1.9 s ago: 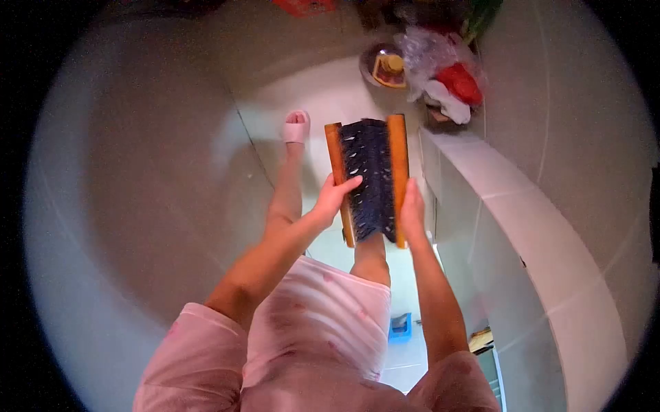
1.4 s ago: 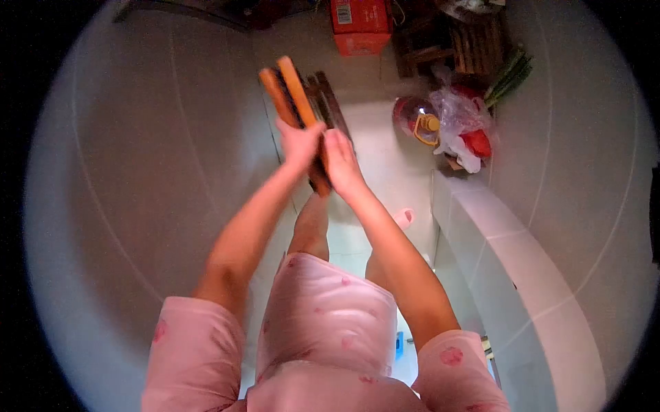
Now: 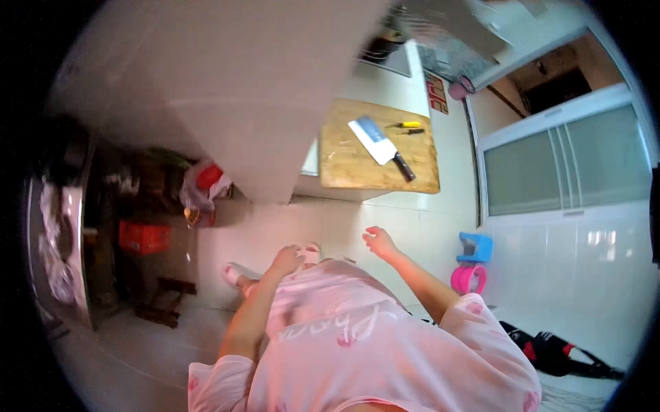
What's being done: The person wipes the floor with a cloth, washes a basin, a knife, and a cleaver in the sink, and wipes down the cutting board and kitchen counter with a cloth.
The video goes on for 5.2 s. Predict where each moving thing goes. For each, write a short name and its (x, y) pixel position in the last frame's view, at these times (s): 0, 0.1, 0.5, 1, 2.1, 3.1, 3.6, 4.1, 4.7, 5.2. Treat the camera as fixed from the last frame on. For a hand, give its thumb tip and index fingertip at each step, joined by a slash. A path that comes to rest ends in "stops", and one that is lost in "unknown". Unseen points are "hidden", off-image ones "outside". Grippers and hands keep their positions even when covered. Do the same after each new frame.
steel cleaver with dark handle: (379, 146) (379, 146) (379, 146) (379, 146) (379, 146) (379, 146) (379, 146) (379, 146) (391, 134) (388, 88)
small yellow-handled knife: (406, 125) (406, 125) (406, 125) (406, 125) hidden (464, 69) hidden hidden hidden hidden
small black-handled knife: (411, 132) (411, 132) (411, 132) (411, 132) (419, 127) (459, 74) hidden hidden hidden hidden
left hand: (301, 257)/(301, 252) (332, 247)/(330, 239) (350, 233)/(346, 224) (418, 136)/(414, 123) (443, 134)/(439, 128) (479, 75)/(467, 70) unknown
right hand: (363, 235)/(366, 229) (381, 228)/(383, 223) (413, 184)/(414, 180) (435, 192)/(433, 190) (444, 135)/(440, 131) (470, 110)/(462, 97) unknown

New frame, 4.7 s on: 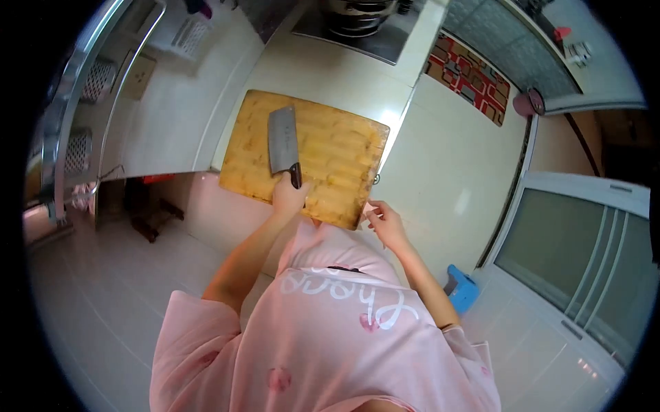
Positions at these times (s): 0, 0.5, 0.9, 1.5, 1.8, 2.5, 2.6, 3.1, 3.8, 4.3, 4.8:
steel cleaver with dark handle: (286, 147) (338, 79) (344, 78) (350, 78) stops
blue and grey checked cloth: outside outside outside outside outside outside outside outside outside (544, 2) (551, 45)
left hand: (309, 182)/(295, 180) (364, 94)/(349, 97) (371, 93)/(363, 100) (416, 150)/(411, 142) (471, 110)/(467, 102) (496, 58)/(493, 53) (497, 51)/(493, 47) (530, 10)/(517, 8) unknown
right hand: (370, 213)/(370, 204) (409, 269)/(411, 263) (452, 286)/(451, 283) (516, 208)/(513, 205) (542, 180)/(539, 179) (567, 110)/(565, 110) (569, 92)/(568, 92) (557, 44)/(555, 46) (552, 25)/(551, 25) (553, 4)/outside (561, 39)/(559, 38)

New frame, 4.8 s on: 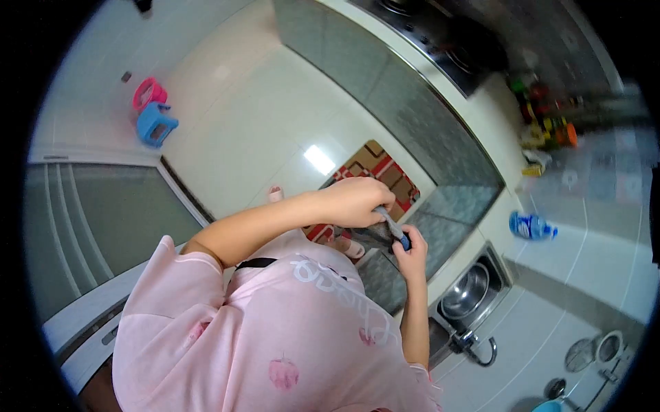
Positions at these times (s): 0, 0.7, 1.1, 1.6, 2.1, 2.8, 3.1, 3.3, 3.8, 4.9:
blue and grey checked cloth: (384, 227) (182, 130) (152, 134) (179, 136) (206, 148) (228, 136) (248, 111) (248, 102) (242, 83) (240, 158)
left hand: (384, 223)/(387, 215) (159, 157)/(158, 155) (128, 153)/(129, 152) (154, 153)/(154, 154) (191, 139)/(188, 138) (238, 135)/(227, 123) (262, 109)/(248, 97) (260, 93)/(244, 88) (254, 82)/(250, 73) (250, 163)/(247, 149)
right hand: (403, 245)/(404, 234) (174, 108)/(172, 103) (164, 103)/(161, 99) (186, 124)/(186, 121) (218, 137)/(219, 136) (253, 124)/(251, 121) (291, 110)/(302, 104) (293, 109)/(311, 106) (292, 111)/(311, 107) (293, 107)/(311, 101)

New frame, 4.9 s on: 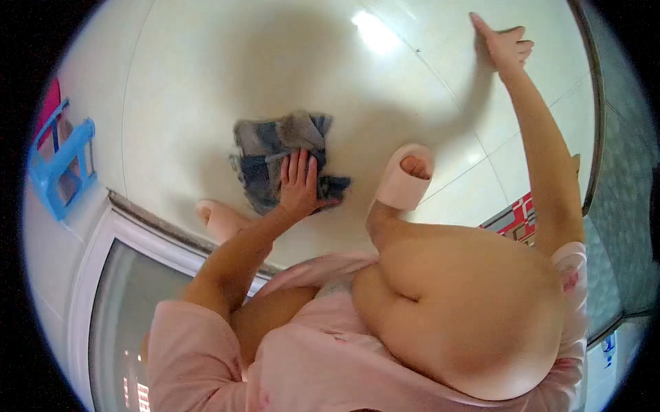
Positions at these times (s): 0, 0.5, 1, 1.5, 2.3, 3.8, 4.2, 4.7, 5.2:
blue and grey checked cloth: (286, 162) (395, 23) (404, 19) (327, 154) (377, 21) outside (338, 95) (248, 132) (256, 287)
left hand: (334, 200)/(313, 157) (476, 45)/outside (405, 62)/(437, 53) (341, 200)/(361, 188) (392, 42)/(398, 30) (487, 3)/outside (333, 103)/(350, 96) (238, 148)/(239, 126) (259, 307)/(265, 282)
right hand: (470, 23)/(523, 30) (496, 46)/(539, 64) (490, 48)/(537, 64) unknown

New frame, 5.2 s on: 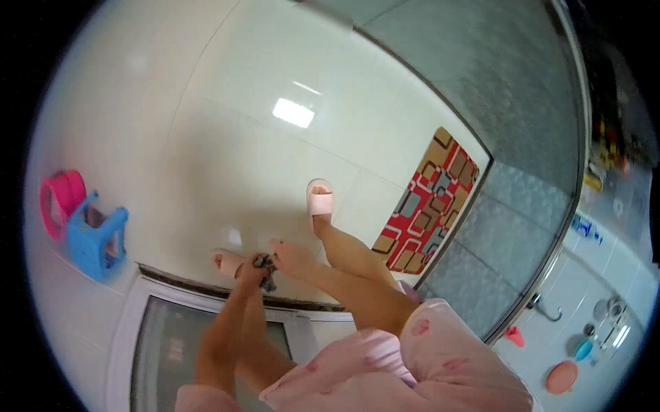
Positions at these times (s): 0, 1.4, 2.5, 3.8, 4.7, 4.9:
blue and grey checked cloth: (264, 271) (544, 319) (541, 274) (541, 274) (538, 277) (545, 278)
chrome faucet lever: hidden (585, 375) (538, 298) stops
left hand: (267, 270)/(267, 259) (556, 335)/(553, 330) (543, 288)/(544, 292) (541, 289)/(539, 289) (535, 275)/(535, 272) (539, 283)/(540, 280)
right hand: (275, 261)/(277, 249) (580, 379)/(580, 378) (541, 294)/(538, 296) (548, 291)/(551, 285) (532, 280)/(529, 273) (536, 280)/(536, 276)

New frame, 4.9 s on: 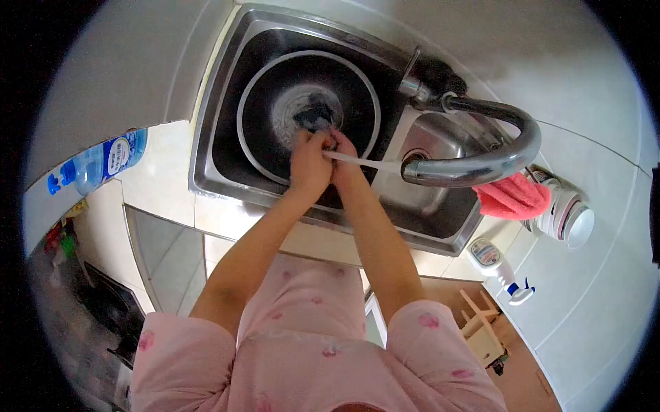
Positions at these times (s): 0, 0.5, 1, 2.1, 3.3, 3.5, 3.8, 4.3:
blue and grey checked cloth: (315, 118) (319, 128) (311, 146) (338, 150) (333, 148) (338, 151) (341, 139) (326, 119)
left hand: (328, 152)/(323, 139) (318, 154)/(311, 146) (273, 121)/(265, 125) (324, 156)/(328, 146) (335, 129)/(328, 129) (345, 138)/(338, 139) (339, 143)/(330, 132) (331, 134)/(330, 111)
right hand: (335, 127)/(323, 130) (330, 141)/(323, 134) (356, 148)/(351, 145) (357, 175)/(360, 158) (338, 132)/(328, 126) (345, 132)/(337, 130) (352, 115)/(347, 121) (320, 125)/(332, 113)

